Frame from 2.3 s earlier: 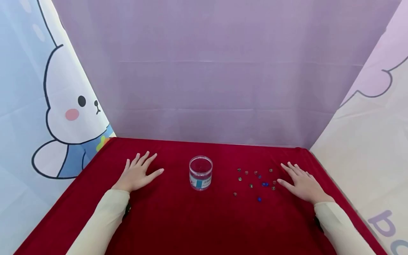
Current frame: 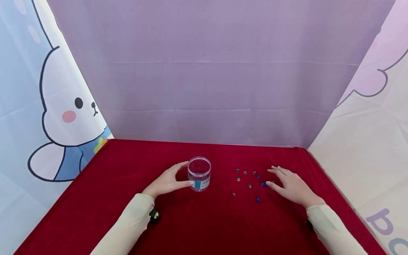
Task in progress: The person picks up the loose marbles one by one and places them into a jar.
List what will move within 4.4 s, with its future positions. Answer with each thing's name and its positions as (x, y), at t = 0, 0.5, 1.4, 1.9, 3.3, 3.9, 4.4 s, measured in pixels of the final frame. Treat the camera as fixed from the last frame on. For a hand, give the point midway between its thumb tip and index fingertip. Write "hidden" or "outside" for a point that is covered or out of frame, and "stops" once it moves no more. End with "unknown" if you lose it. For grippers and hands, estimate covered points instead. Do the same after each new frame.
blue marble: (258, 199) (258, 199) (258, 199) (258, 199) (258, 200) (257, 197) (250, 188)
right hand: (267, 178) (263, 179) (255, 186) (254, 192) (255, 202) (254, 199) (248, 191)

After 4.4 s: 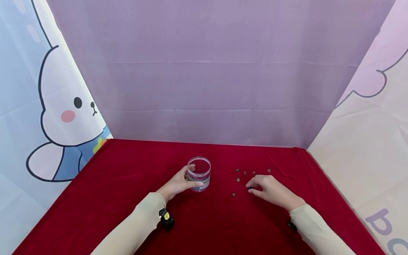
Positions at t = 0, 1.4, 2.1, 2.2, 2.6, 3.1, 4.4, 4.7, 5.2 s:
blue marble: (250, 188) (232, 172) (221, 164) (219, 162) (211, 160) (206, 160) hidden hidden hidden
right hand: (248, 191) (230, 176) (218, 168) (216, 166) (208, 163) (203, 164) (209, 167) (212, 169) (217, 173)

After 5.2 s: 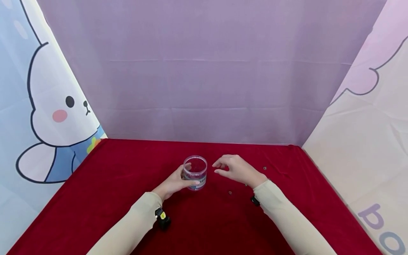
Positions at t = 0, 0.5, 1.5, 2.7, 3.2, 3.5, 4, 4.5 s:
brownish glass marble: (230, 193) (230, 193) (230, 193) (230, 193) (230, 192) (229, 189) (228, 184) (225, 178)
right hand: (213, 172) (220, 178) (228, 190) (228, 196) (228, 196) (227, 192) (225, 187) (223, 181)

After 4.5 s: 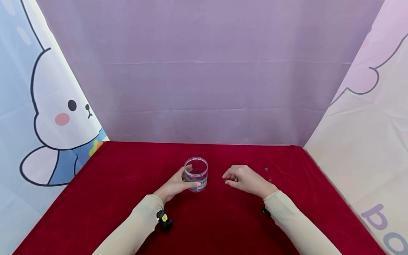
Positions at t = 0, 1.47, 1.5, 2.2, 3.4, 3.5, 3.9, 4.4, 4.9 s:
brownish glass marble: (226, 179) (214, 168) (214, 168) (208, 163) hidden hidden hidden hidden hidden
right hand: (224, 182) (212, 171) (212, 171) (205, 166) (200, 165) (200, 165) (202, 166) (209, 167) (217, 168)

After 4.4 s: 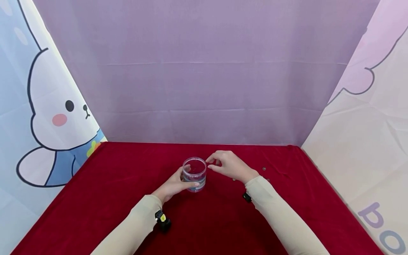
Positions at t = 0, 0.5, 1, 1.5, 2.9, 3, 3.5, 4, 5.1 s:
greenish glass marble: (233, 179) (233, 179) (233, 179) hidden (234, 179) (234, 179) (235, 178) (233, 175) (225, 165)
right hand: (207, 167) (216, 168) (224, 172) (231, 177) (231, 181) (231, 180) (232, 180) (230, 176) (223, 167)

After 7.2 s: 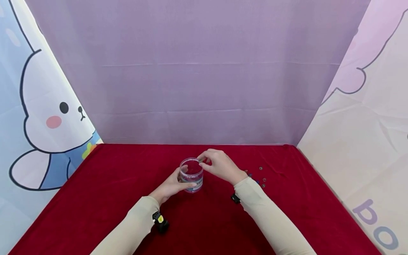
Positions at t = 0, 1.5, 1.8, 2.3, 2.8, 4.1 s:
right hand: (198, 164) (197, 166) (201, 166) (206, 167) (214, 169) (234, 179)

